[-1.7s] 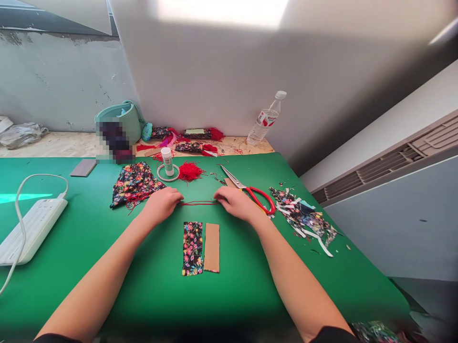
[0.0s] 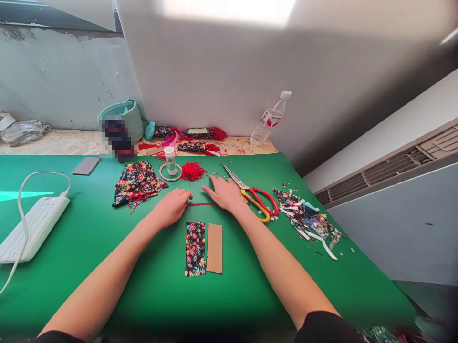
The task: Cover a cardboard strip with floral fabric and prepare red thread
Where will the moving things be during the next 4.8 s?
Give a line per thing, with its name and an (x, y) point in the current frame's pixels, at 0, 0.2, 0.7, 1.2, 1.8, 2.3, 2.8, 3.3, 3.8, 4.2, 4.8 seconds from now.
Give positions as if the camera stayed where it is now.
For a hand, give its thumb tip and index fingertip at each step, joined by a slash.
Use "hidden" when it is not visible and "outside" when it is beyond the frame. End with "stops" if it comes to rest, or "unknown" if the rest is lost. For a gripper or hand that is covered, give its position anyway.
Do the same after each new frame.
red thread strand: (208, 175) (207, 178) (209, 185) (204, 192) (203, 190) (201, 192) (201, 195) (201, 202) (201, 201) hidden hidden
left hand: (184, 202)/(191, 203) (185, 203)/(191, 203) (187, 205)/(192, 203) (192, 205)/(206, 204) (189, 196)/(196, 194) (181, 194)/(184, 194) (179, 194)/(184, 194) (180, 199)/(184, 203) (188, 205)/(194, 191) (191, 203)/(199, 197) (195, 211)/(197, 189)
right hand: (203, 186)/(211, 176) (208, 190)/(212, 185) (216, 189)/(217, 191) (210, 195)/(207, 197) (215, 190)/(215, 191) (220, 193)/(222, 193) (223, 195)/(222, 194) (225, 199)/(217, 203) (216, 206)/(215, 203) (212, 204)/(211, 206) (205, 210)/(205, 200)

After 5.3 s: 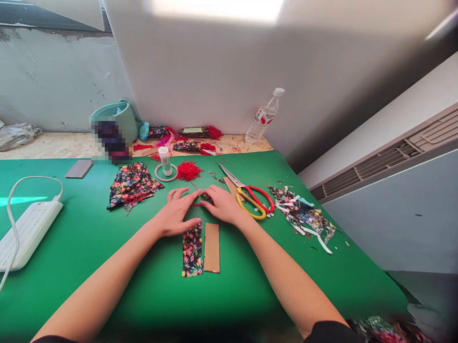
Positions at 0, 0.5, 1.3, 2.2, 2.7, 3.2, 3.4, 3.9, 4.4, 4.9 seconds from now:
red thread strand: hidden (198, 192) (195, 191) (198, 194) (198, 197) (197, 193) (197, 194) (196, 199) stops
left hand: (200, 220)/(203, 191) (196, 206)/(198, 184) (186, 197)/(191, 181) (180, 192)/(183, 190) (190, 200)/(195, 194) (178, 193)/(182, 191) (179, 194)/(181, 192) (175, 196)/(181, 199) (174, 201)/(182, 203) (181, 207)/(192, 196)
right hand: (202, 202)/(203, 198) (202, 193)/(202, 195) (204, 192)/(201, 194) (216, 188)/(216, 188) (204, 197)/(204, 197) (215, 191)/(215, 190) (214, 194)/(216, 193) (217, 198)/(211, 201) (218, 200)/(211, 203) (215, 205)/(210, 203)

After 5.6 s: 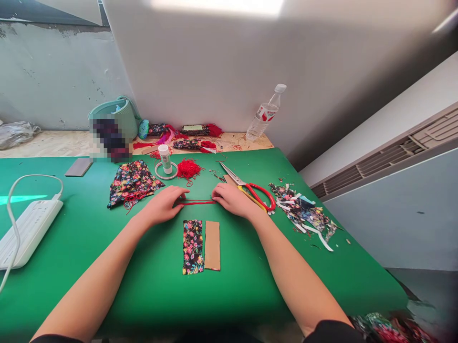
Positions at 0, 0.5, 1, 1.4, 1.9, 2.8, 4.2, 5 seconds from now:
left hand: (181, 204)/(190, 194) (181, 202)/(190, 194) (179, 201)/(189, 195) (179, 202)/(188, 196) (193, 207)/(193, 193) (193, 203)/(203, 191) (176, 194)/(179, 197) (169, 198)/(181, 197)
right hand: (214, 196)/(214, 201) (210, 202)/(210, 203) (210, 201)/(211, 203) (210, 201)/(211, 202) (204, 205)/(208, 201) (202, 203)/(193, 195) (214, 192)/(212, 193) (215, 196)/(209, 199)

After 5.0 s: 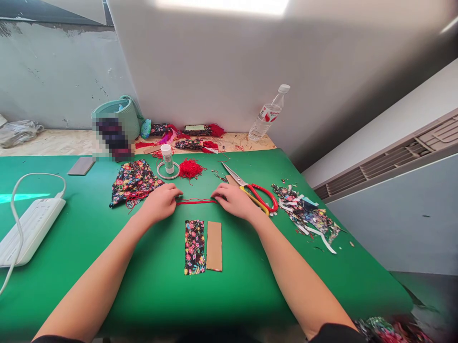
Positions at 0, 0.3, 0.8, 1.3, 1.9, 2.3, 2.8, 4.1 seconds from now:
left hand: (171, 198)/(183, 197) (169, 198)/(182, 195) (176, 200)/(189, 193) (184, 200)/(193, 193) (190, 205)/(193, 192) (196, 209)/(196, 186) (196, 208)/(197, 185) (194, 194)/(193, 170)
right hand: (217, 196)/(211, 199) (220, 198)/(207, 200) (220, 197)/(208, 197) (209, 200)/(207, 201) (208, 201)/(206, 199) (205, 201)/(204, 194) (205, 199)/(205, 194) (200, 192)/(202, 188)

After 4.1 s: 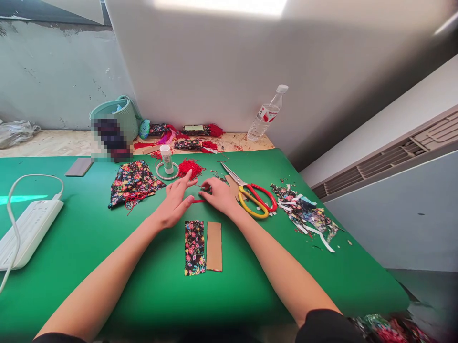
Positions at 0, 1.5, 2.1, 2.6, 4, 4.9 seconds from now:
red thread strand: (200, 188) (196, 186) (196, 188) (196, 190) (195, 200) hidden
left hand: (194, 195)/(193, 170) (180, 189)/(187, 182) (179, 187)/(182, 188) (177, 189)/(181, 192) (170, 197)/(179, 200) (183, 199)/(189, 194)
right hand: (200, 192)/(201, 188) (214, 185)/(211, 186) (215, 186)/(215, 187) (214, 191)/(215, 190) (217, 197)/(210, 201) (209, 199)/(209, 201)

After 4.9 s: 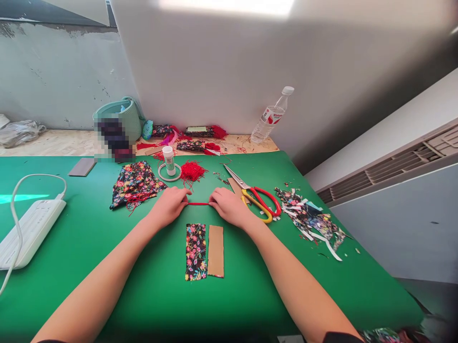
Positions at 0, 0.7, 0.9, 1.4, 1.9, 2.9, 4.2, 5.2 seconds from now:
left hand: (185, 201)/(191, 197) (188, 208)/(191, 198) (191, 211)/(197, 195) (190, 211)/(203, 190) (196, 210)/(208, 189) (192, 201)/(199, 187) (177, 195)/(179, 198) (170, 199)/(179, 202)
right hand: (211, 202)/(211, 204) (211, 208)/(209, 202) (208, 211)/(208, 200) (207, 208)/(203, 198) (204, 211)/(194, 192) (210, 196)/(203, 195) (218, 198)/(217, 200) (218, 199)/(216, 203)

